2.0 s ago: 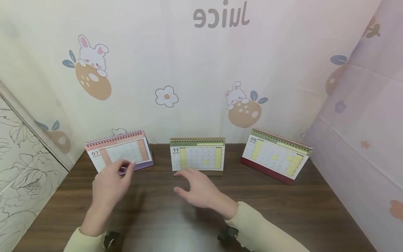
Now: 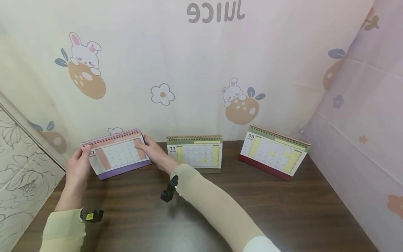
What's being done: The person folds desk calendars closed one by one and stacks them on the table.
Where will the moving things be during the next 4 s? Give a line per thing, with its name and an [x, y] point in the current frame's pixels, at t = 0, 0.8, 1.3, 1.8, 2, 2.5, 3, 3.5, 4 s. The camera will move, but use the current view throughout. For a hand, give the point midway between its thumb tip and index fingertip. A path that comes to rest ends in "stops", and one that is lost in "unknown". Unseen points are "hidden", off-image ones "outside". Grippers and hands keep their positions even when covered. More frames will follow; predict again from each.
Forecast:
purple desk calendar: [117, 154] [115, 158] [114, 164] stops
left hand: [88, 146] [86, 148] [81, 154] [80, 156] [81, 156] [83, 155] [86, 153] [82, 152] [81, 148]
right hand: [144, 138] [140, 146] [142, 151] [143, 152] [143, 150] [143, 148] [143, 147] [142, 143] [141, 141]

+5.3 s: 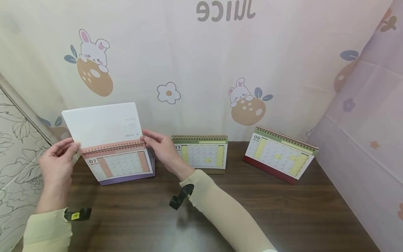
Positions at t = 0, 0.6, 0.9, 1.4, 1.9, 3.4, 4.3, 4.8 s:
left hand: [80, 141] [74, 143] [73, 148] [74, 155] [84, 161] [92, 156] stops
right hand: [148, 134] [146, 137] [145, 142] [145, 151] [145, 162] [150, 156] [149, 158] [149, 159]

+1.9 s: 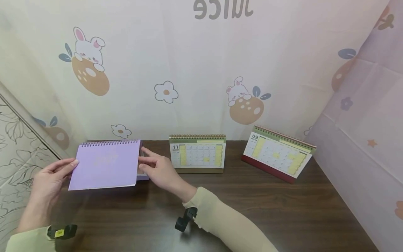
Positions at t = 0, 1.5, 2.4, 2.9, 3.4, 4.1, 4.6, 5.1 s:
purple desk calendar: [112, 163] [115, 163] [116, 163] [114, 164] [112, 170] [131, 179] [161, 180] [193, 183]
left hand: [80, 162] [88, 157] [91, 156] [89, 157] [84, 163] [102, 174] [133, 175] [166, 178]
right hand: [142, 162] [148, 156] [147, 158] [146, 159] [146, 165] [166, 174] [199, 177] [231, 180]

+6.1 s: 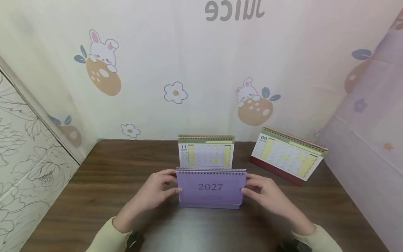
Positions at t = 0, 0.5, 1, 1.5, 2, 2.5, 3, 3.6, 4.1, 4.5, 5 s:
purple desk calendar: [211, 188] [211, 188] [211, 189] [211, 187] [210, 184] [209, 190] [208, 198] [209, 206] stops
left hand: [187, 189] [184, 200] [183, 203] [184, 201] [183, 201] [185, 195] [186, 200] [185, 207] [185, 208] [185, 208] [189, 200]
right hand: [247, 191] [245, 198] [244, 205] [245, 202] [246, 202] [245, 199] [243, 206] [244, 211] [244, 212] [245, 212] [243, 207]

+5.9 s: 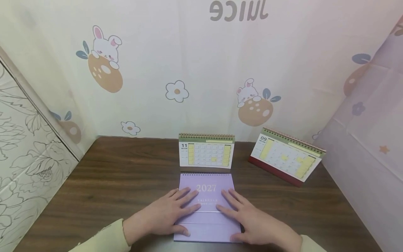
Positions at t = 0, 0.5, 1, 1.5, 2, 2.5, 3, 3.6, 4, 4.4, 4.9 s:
purple desk calendar: [207, 206] [207, 206] [206, 206] [207, 208] [207, 207] [207, 207] [208, 207] [202, 208] [189, 205] [170, 204] [148, 203]
left hand: [201, 222] [202, 222] [200, 220] [185, 202] [186, 202] [185, 200] [188, 197] [181, 197] [169, 192] [153, 190] [133, 186]
right hand: [229, 225] [229, 229] [228, 229] [241, 210] [242, 214] [242, 214] [243, 214] [239, 212] [226, 208] [205, 207] [181, 207]

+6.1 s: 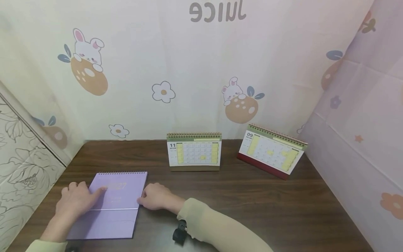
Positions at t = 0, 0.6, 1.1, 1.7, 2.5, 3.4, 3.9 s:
left hand: [98, 186] [141, 166] [165, 148] [171, 137] [173, 139] stops
right hand: [146, 205] [161, 183] [202, 166] [236, 149] [229, 144] stops

